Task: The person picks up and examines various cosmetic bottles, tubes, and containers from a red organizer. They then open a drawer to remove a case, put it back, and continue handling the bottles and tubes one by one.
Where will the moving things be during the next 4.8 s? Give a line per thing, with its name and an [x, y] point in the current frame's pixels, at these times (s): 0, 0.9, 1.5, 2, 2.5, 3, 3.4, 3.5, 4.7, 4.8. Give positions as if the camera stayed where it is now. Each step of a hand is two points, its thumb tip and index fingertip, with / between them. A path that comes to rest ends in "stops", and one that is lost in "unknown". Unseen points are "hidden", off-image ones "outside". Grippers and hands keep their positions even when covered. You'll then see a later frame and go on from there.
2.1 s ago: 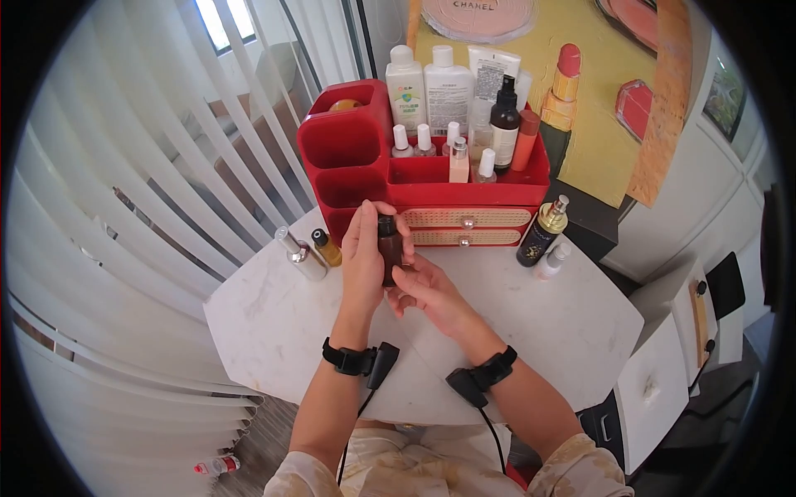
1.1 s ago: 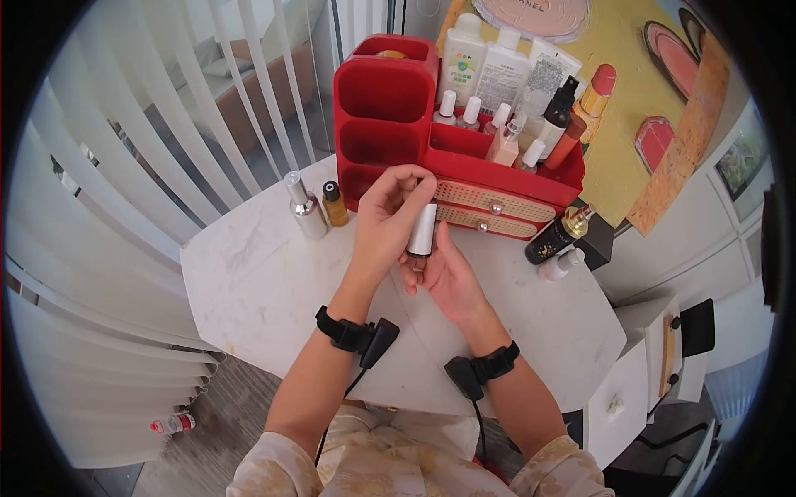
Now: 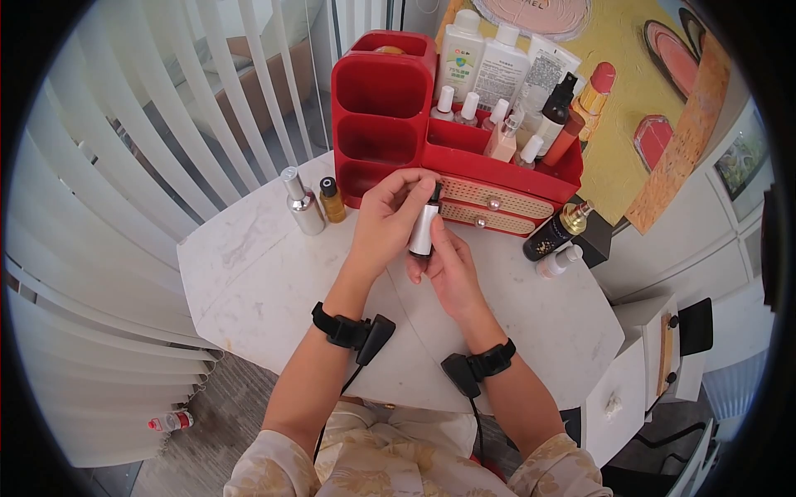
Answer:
brown bottle with white label and black cap: [424, 225] [401, 240] [278, 229] stops
peach rectangular perfume bottle: [502, 140] [502, 140] [502, 140] [502, 140] [502, 140] [502, 140] [494, 139] [486, 124] [422, 216] [430, 216]
left hand: [429, 183]/[434, 180] [406, 229]/[396, 212] [277, 225]/[265, 216] [281, 215]/[270, 208] [410, 190]/[408, 165] [543, 191]/[533, 148] [536, 165]/[514, 139] [517, 139]/[503, 117] [411, 172]/[418, 184] [416, 176]/[423, 185]
right hand: [444, 216]/[412, 234] [442, 221]/[400, 228] [445, 220]/[397, 234] [443, 220]/[395, 237] [443, 221]/[395, 236] [429, 228]/[411, 256] [431, 228]/[402, 250] [441, 223]/[401, 246] [444, 220]/[421, 211] [448, 221]/[417, 215]

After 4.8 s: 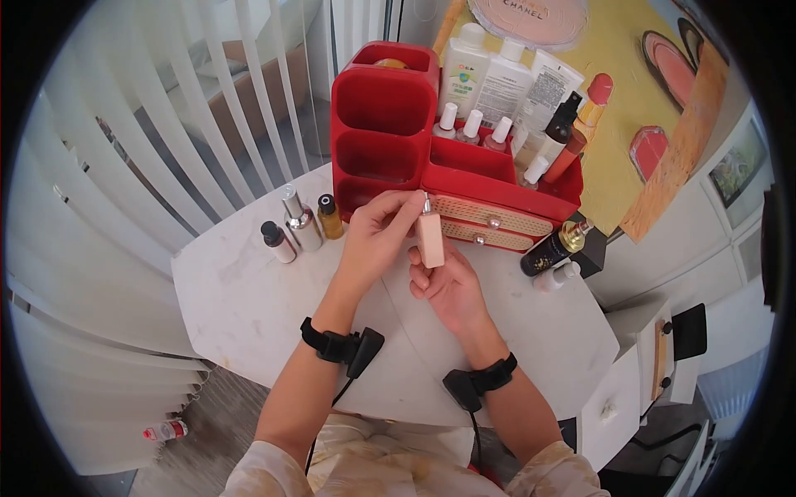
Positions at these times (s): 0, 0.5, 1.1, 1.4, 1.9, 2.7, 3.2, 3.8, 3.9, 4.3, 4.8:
peach rectangular perfume bottle: [430, 235] [426, 245] [420, 248] [419, 249] [419, 250] [417, 255] [415, 253] [422, 231] [421, 230] [399, 229] [255, 281]
left hand: [418, 197]/[424, 204] [427, 204]/[421, 220] [415, 193]/[413, 222] [409, 189]/[411, 223] [406, 188]/[410, 224] [427, 203]/[426, 223] [410, 190]/[417, 221] [445, 237]/[431, 214] [442, 235]/[427, 212] [423, 230]/[413, 208] [259, 280]/[245, 266]
right hand: [449, 241]/[418, 234] [454, 235]/[412, 239] [447, 238]/[406, 240] [445, 239]/[404, 238] [445, 239]/[403, 238] [432, 248]/[412, 239] [425, 253]/[411, 242] [414, 262]/[433, 221] [411, 264]/[434, 219] [419, 266]/[427, 227] [417, 267]/[417, 238]

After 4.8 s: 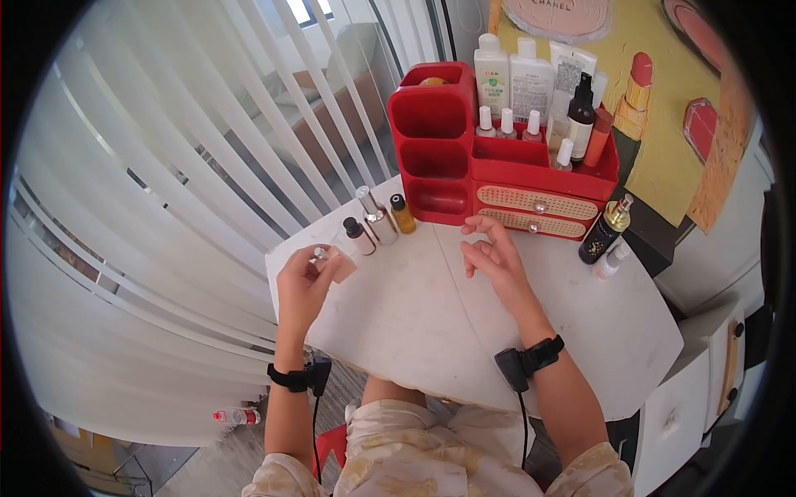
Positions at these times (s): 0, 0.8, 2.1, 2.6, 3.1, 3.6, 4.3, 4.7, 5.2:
peach rectangular perfume bottle: [336, 265] [339, 252] [355, 248] stops
yellowish clear nail polish with white cap: [563, 157] [563, 157] [563, 157] [539, 150] [476, 208] [462, 231] [466, 238] stops
left hand: [338, 262]/[328, 251] [353, 266]/[336, 238] [569, 189]/[564, 156] [547, 138]/[545, 118] [474, 168]/[476, 163] [454, 176]/[451, 193] [446, 171]/[450, 208] stops
right hand: [467, 247]/[468, 224] [462, 252]/[467, 227] [456, 256]/[463, 226] [460, 251]/[465, 225] [484, 235]/[477, 213] [470, 244]/[465, 220] [473, 240]/[460, 228] [473, 237]/[457, 228] [476, 234]/[458, 228]

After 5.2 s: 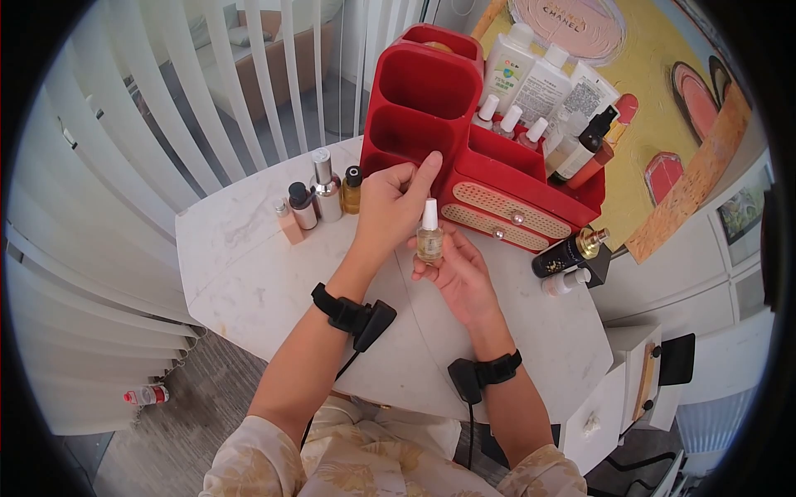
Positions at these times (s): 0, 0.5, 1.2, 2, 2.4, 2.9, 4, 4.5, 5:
yellowish clear nail polish with white cap: [429, 237] [435, 238] [442, 231] [442, 217] [376, 207] [371, 201] [374, 212] stops
pale nail polish with white cap: [485, 113] [485, 113] [485, 113] [485, 113] [485, 113] [485, 113] [488, 117] [477, 116] [438, 203]
left hand: [435, 159]/[423, 200] [435, 160]/[423, 202] [457, 177]/[446, 202] [469, 196]/[456, 209] [405, 197]/[389, 200] [398, 207]/[384, 198] [500, 116]/[514, 98] [505, 82]/[500, 64] [455, 160]/[457, 185]
right hand: [451, 236]/[427, 223] [456, 234]/[427, 223] [465, 227]/[440, 221] [481, 224]/[451, 218] [484, 224]/[445, 224] [481, 223]/[440, 227] [485, 223]/[443, 229] [482, 224]/[439, 229] [472, 228]/[433, 232]

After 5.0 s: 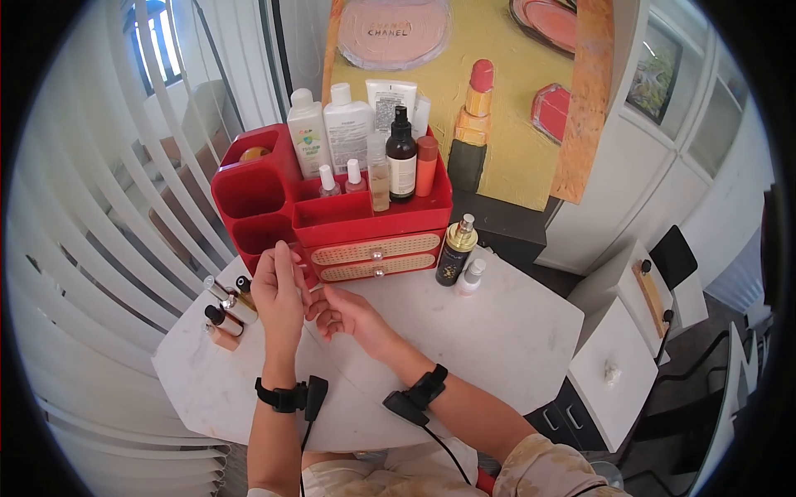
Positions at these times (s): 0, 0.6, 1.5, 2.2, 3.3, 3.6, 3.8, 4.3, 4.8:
pale nail polish with white cap: [300, 278] [308, 307] [317, 292] [302, 290] hidden hidden hidden [303, 298] hidden
clear greyish nail polish with white cap: [328, 183] [328, 183] [328, 183] [328, 183] [328, 183] [328, 183] [328, 183] [332, 181] [304, 258]
left hand: [280, 245]/[297, 261] [280, 256]/[302, 283] [302, 261]/[311, 265] [305, 278]/[295, 277] [299, 278]/[292, 275] [311, 260]/[304, 257] [330, 229]/[321, 211] [336, 183]/[334, 162] [288, 224]/[297, 210]
right hand: [333, 285]/[309, 301] [312, 316]/[300, 307] [319, 306]/[310, 298] [317, 304]/[317, 277] [323, 302]/[320, 280] [322, 304]/[321, 279] [323, 303]/[321, 280] [323, 303]/[321, 278] [323, 303]/[316, 286]

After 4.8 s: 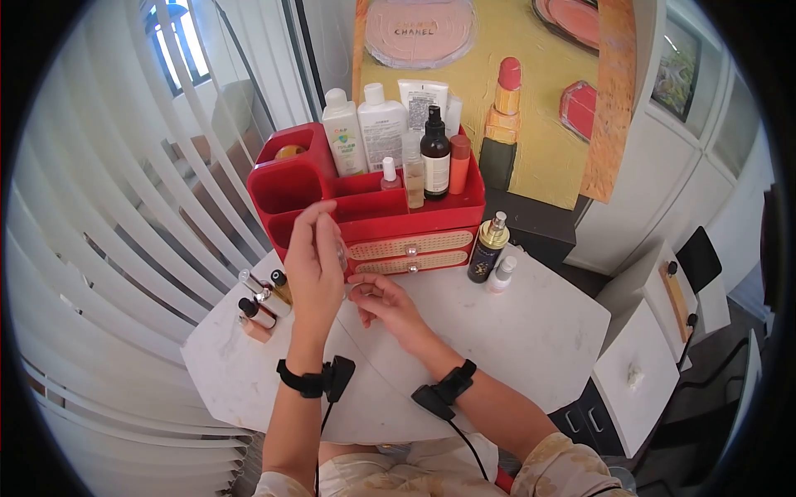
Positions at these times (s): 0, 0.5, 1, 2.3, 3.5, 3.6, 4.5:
clear greyish nail polish with white cap: [340, 252] [350, 290] [355, 278] [358, 280] stops
left hand: [326, 220]/[334, 206] [333, 249]/[344, 260] [353, 259]/[349, 256] [347, 257]/[336, 245] [357, 267]/[350, 258] [356, 268]/[349, 258] [354, 275]/[347, 266]
right hand: [357, 297]/[351, 281] [356, 290]/[339, 298] [358, 291]/[347, 281] [359, 293]/[353, 275] [356, 296]/[358, 268] [357, 295]/[359, 268] [371, 278]/[370, 266]

